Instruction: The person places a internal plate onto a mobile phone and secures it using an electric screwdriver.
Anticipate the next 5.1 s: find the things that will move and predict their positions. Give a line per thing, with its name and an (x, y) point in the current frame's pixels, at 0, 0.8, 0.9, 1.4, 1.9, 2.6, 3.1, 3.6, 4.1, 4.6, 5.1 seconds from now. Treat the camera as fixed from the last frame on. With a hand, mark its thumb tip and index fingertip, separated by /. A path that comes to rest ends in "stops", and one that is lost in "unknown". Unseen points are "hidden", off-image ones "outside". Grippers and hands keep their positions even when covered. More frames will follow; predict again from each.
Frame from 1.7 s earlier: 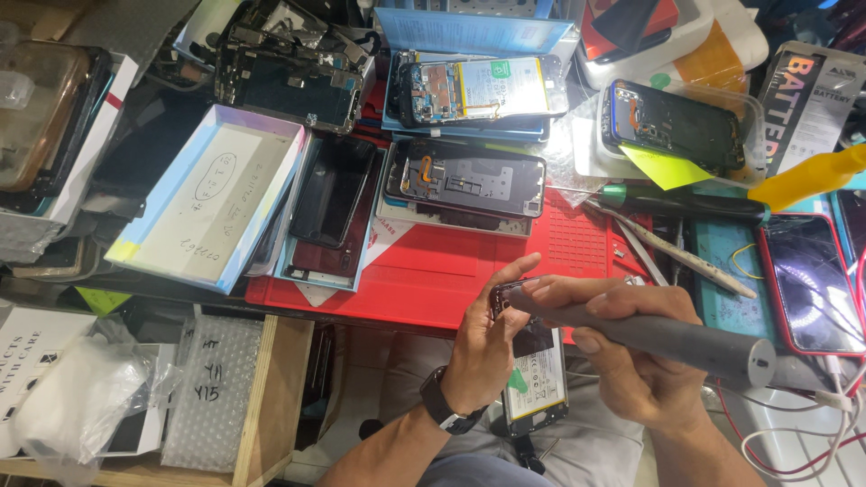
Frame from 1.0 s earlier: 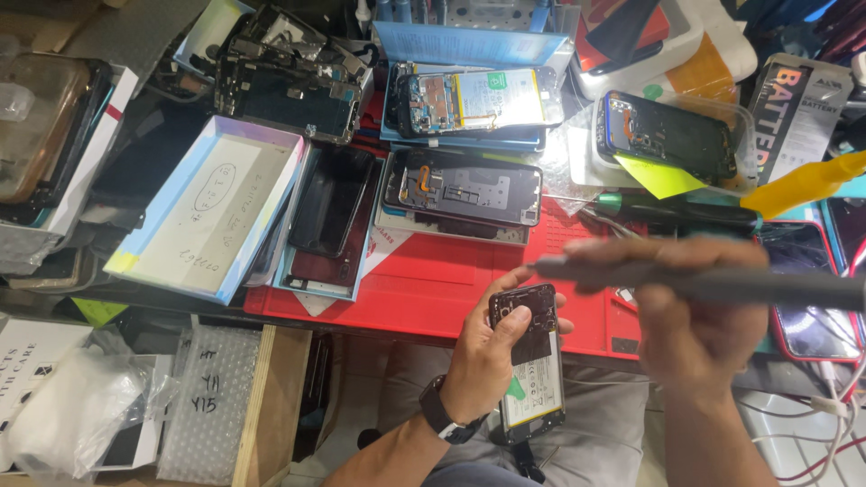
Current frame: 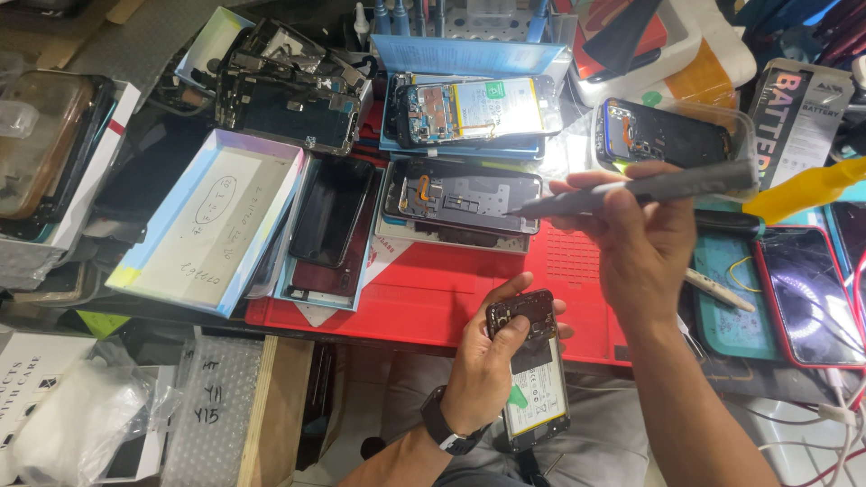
gray electric screwdriver: (636, 191) (742, 369) (743, 372) (732, 379) (735, 378) (738, 378) (741, 377) (740, 378) (731, 383) (730, 384) (730, 409)
left hand: (523, 317)/(531, 277) (519, 324)/(529, 269) (518, 326)/(529, 269) (519, 325)/(532, 271) (522, 326)/(535, 274) (523, 327)/(535, 275) (527, 327)/(536, 275) (529, 326)/(535, 275) (531, 325)/(534, 274) (531, 321)/(537, 276) (482, 294)/(522, 269)
right hand: (621, 196)/(630, 171) (712, 377)/(729, 351) (712, 379)/(730, 354) (698, 383)/(722, 360) (699, 384)/(723, 361) (703, 383)/(727, 360) (696, 376)/(725, 358) (698, 378)/(727, 358) (694, 387)/(718, 365) (694, 389)/(717, 364) (689, 411)/(719, 384)

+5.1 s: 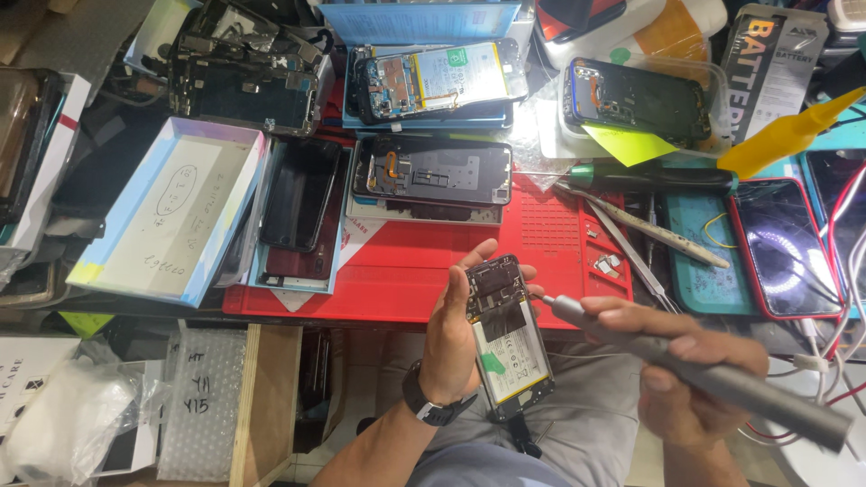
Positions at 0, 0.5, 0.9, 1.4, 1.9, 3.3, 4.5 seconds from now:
gray electric screwdriver: (693, 365) (594, 413) (583, 417) (583, 417) (585, 415) (604, 409) (622, 283)
left hand: (449, 269)/(493, 242) (423, 269)/(492, 241) stops
right hand: (653, 370)/(681, 341) (564, 423)/(582, 392) (550, 418)/(561, 396) (551, 424)/(568, 399) (562, 426)/(569, 396) (573, 417)/(575, 383) (621, 296)/(615, 259)

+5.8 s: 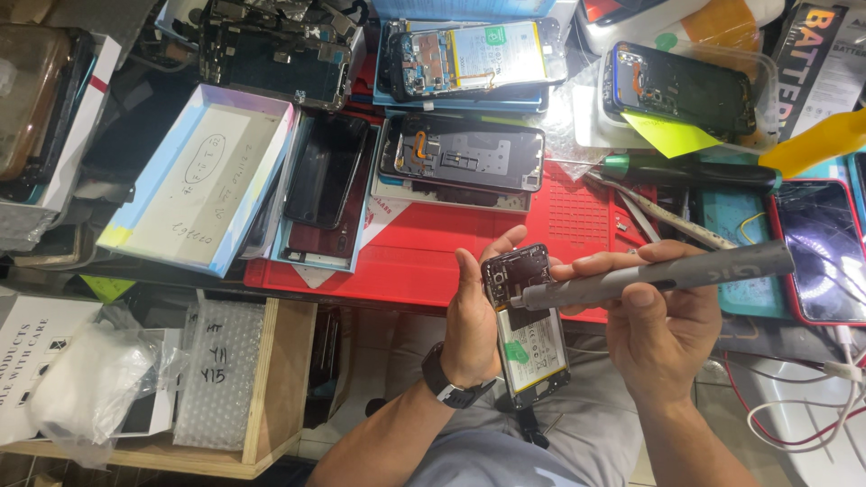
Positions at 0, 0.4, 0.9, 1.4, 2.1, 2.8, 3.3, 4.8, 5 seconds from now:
gray electric screwdriver: (655, 279) (656, 319) (650, 327) (631, 341) (622, 340) (622, 331) (661, 162) (735, 343) (736, 342)
right hand: (642, 290)/(641, 254) (616, 325)/(642, 289) (601, 334)/(630, 292) (578, 339)/(602, 310) (568, 336)/(585, 309) (566, 336)/(584, 305) (642, 162)/(660, 137) (691, 345)/(724, 314) (690, 344)/(721, 310)

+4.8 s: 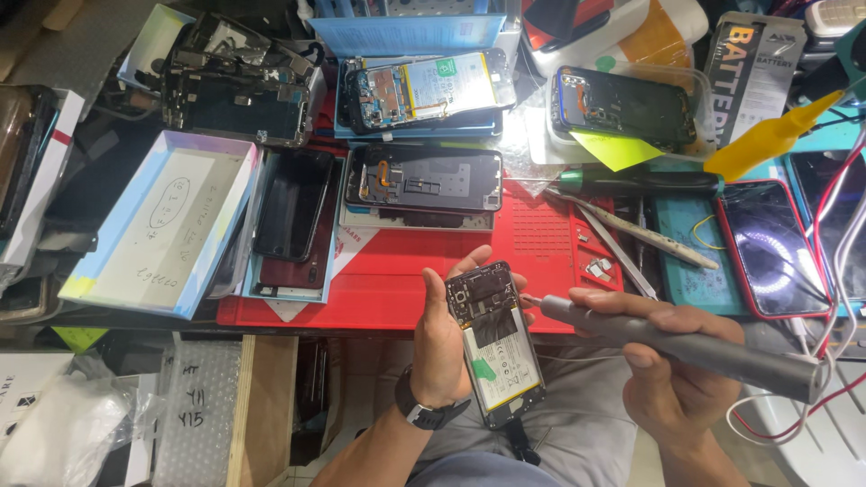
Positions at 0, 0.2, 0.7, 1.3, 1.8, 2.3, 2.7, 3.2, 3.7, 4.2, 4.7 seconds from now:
gray electric screwdriver: (674, 342) (674, 342) (667, 342) (661, 337) (655, 329) (657, 329) (656, 326) (652, 321) (654, 327) (657, 344) (657, 331)
right hand: (636, 348)/(663, 316) (634, 347)/(659, 312) (625, 346)/(649, 310) (622, 345)/(646, 309) (616, 333)/(636, 299) (614, 331)/(634, 299) (609, 328)/(630, 297) (606, 326)/(625, 294) (607, 332)/(629, 299) (610, 345)/(632, 317) (616, 340)/(628, 311)

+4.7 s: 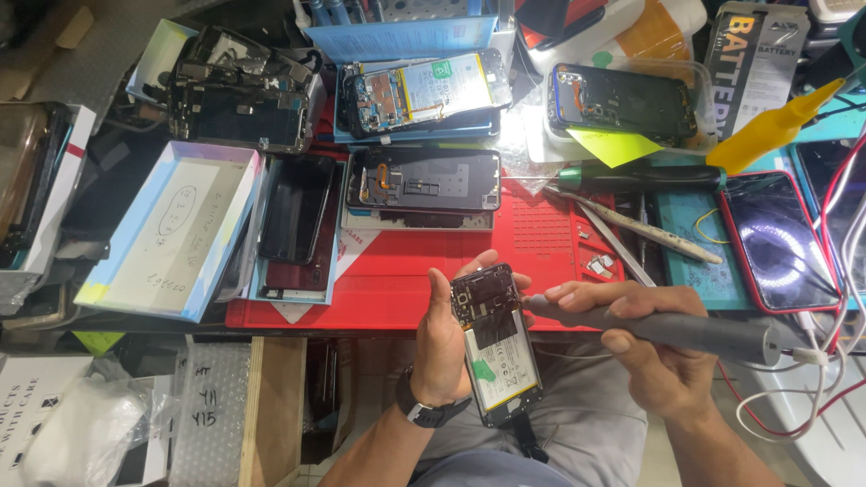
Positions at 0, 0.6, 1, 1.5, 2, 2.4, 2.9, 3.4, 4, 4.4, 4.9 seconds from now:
gray electric screwdriver: (651, 325) (645, 321) (646, 322) (647, 312) (650, 308) (655, 303) (650, 316) (732, 306) (695, 262) (672, 250) (678, 215)
left hand: (428, 269)/(496, 251) (425, 269)/(491, 249) (426, 267)/(492, 250) (431, 270)/(492, 251) (430, 271)/(491, 251) (430, 272)/(489, 250) (430, 269)/(489, 249) (423, 272)/(488, 247) (449, 281)/(488, 249) (490, 326)/(493, 256) (479, 320)/(499, 276)
right hand: (611, 334)/(621, 305) (609, 330)/(612, 296) (608, 332)/(610, 303) (614, 320)/(618, 292) (634, 318)/(617, 288) (622, 307)/(623, 276) (601, 315)/(613, 289) (739, 325)/(747, 259) (677, 300)/(708, 246) (665, 284)/(697, 243) (666, 246)/(698, 206)

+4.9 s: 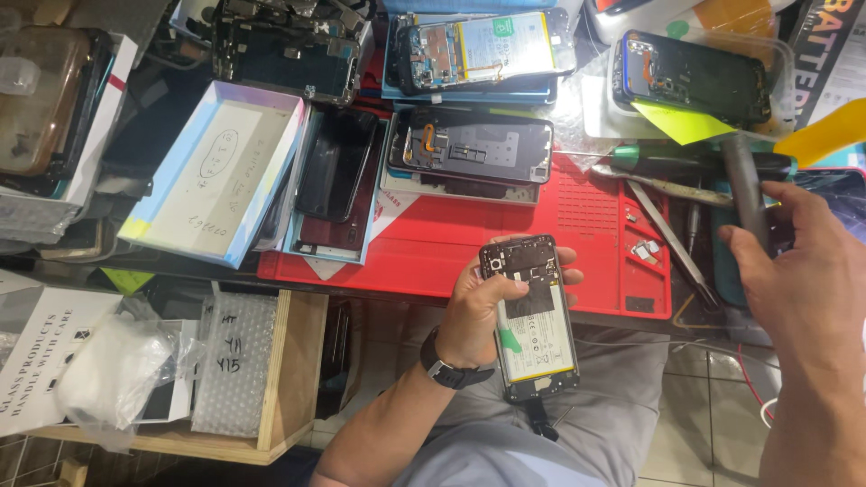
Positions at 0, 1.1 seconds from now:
gray electric screwdriver: (747, 196) (731, 221)
left hand: (521, 287)/(547, 244) (487, 262)/(524, 231)
right hand: (727, 229)/(771, 188) (724, 257)/(755, 209)

